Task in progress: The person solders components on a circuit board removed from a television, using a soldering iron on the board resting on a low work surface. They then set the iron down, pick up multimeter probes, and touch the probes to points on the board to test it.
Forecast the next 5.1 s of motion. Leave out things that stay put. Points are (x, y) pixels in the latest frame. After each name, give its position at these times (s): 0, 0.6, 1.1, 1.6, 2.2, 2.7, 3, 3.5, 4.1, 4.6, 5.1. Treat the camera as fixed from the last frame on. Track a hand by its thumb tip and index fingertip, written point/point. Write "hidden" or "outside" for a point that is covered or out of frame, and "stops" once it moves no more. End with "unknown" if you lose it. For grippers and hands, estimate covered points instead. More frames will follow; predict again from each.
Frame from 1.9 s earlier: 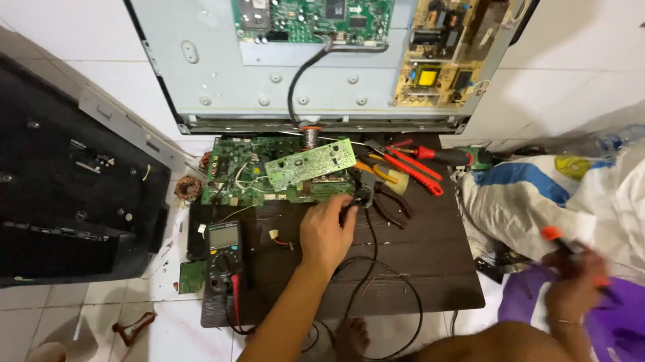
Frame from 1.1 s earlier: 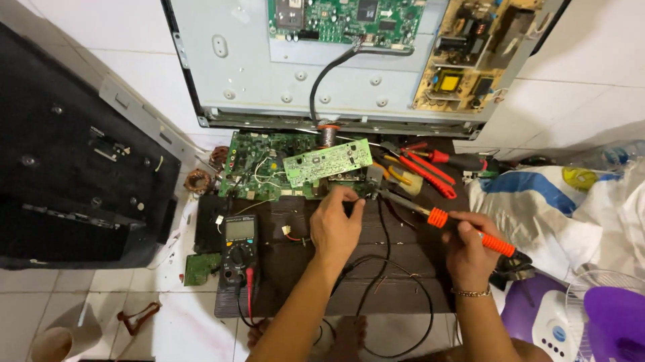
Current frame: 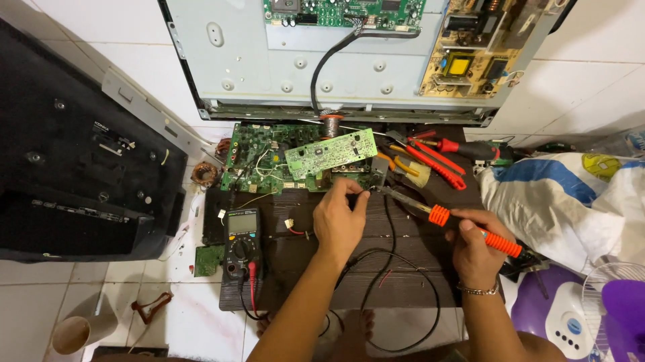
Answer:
orange-handled soldering iron: (443, 217) (441, 221) (437, 222) (436, 224) (436, 224) (430, 228) (433, 228) (432, 228) (434, 223) stops
right hand: (464, 223)/(459, 215) (461, 226)/(456, 223) (454, 227)/(451, 225) (455, 228)/(450, 227) (455, 230)/(449, 227) (443, 234)/(441, 232) (448, 235)/(443, 233) (448, 234)/(443, 232) (454, 229)/(445, 224) stops

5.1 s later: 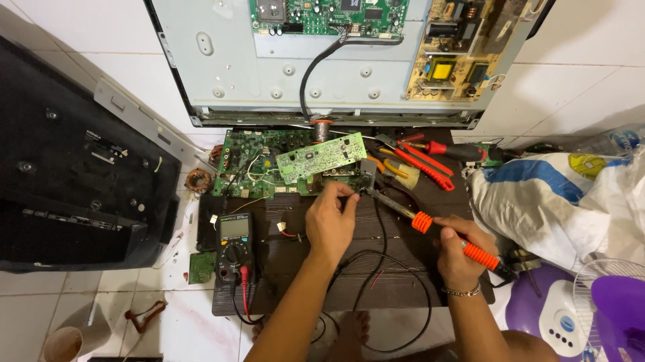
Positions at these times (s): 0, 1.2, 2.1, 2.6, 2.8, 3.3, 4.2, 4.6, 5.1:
orange-handled soldering iron: (426, 224) (428, 225) (429, 225) (424, 218) (432, 216) (550, 213) (490, 181) (506, 187) (456, 187)
right hand: (446, 229)/(438, 225) (449, 227)/(441, 225) (449, 224)/(443, 226) (445, 220)/(436, 218) (456, 218)/(443, 215) (573, 218)/(560, 214) (523, 173)/(502, 180) (538, 180)/(517, 182) (478, 177)/(476, 182)

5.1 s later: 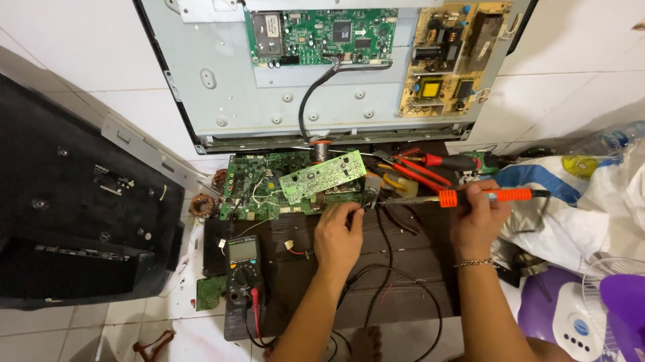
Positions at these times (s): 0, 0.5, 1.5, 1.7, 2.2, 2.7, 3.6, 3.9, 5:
orange-handled soldering iron: (453, 198) (439, 199) (439, 202) (442, 203) (438, 205) (437, 205) (435, 203) (435, 202) (474, 199)
right hand: (473, 187)/(471, 192) (456, 189)/(452, 191) (455, 192)/(453, 193) (459, 193)/(456, 195) (452, 195)/(450, 196) (452, 195)/(449, 198) (453, 190)/(449, 195) (451, 190)/(450, 193) (504, 192)/(490, 195)

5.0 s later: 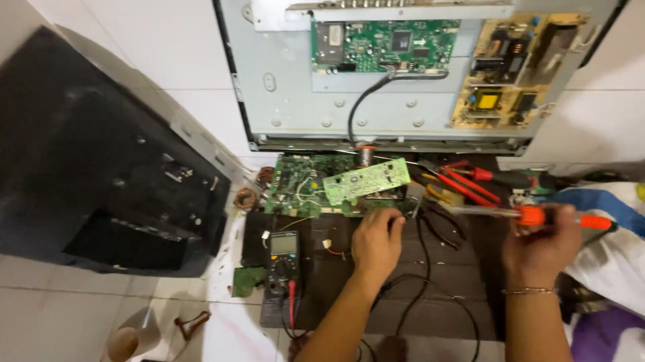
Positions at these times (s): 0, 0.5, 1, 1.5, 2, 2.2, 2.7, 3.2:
orange-handled soldering iron: (533, 216) (501, 215) (496, 216) stops
right hand: (571, 211)/(553, 213) (524, 201)/(525, 209) (521, 204)/(517, 210) (519, 203)/(516, 209) (519, 201)/(515, 210) (515, 200)/(514, 208) (516, 202)/(514, 210) (512, 205)/(516, 209)

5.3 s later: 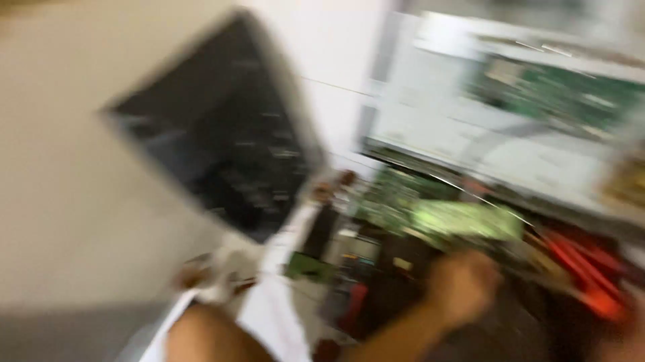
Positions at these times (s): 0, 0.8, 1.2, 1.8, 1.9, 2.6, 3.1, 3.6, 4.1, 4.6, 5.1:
left hand: (487, 274)/(484, 275) (491, 264)/(487, 259) (492, 264)/(488, 259) (491, 264)/(488, 259) stops
right hand: (620, 322)/(622, 280) (641, 300)/(628, 307) outside/(635, 311) outside/(631, 309) outside/(631, 309) outside/(629, 308) (643, 304)/(629, 308) (628, 303)/(625, 310) (636, 308)/(629, 312) (628, 304)/(624, 308) (634, 306)/(627, 312)

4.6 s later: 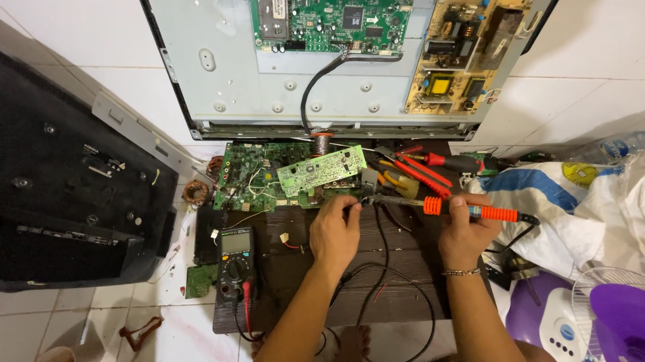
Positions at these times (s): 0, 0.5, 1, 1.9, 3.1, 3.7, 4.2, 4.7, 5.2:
orange-handled soldering iron: (436, 206) (439, 207) (438, 208) (438, 208) (417, 249) stops
right hand: (456, 195)/(455, 199) (460, 195)/(458, 201) (458, 196)/(457, 201) (456, 198)/(456, 202) (420, 264)/(426, 254) stops

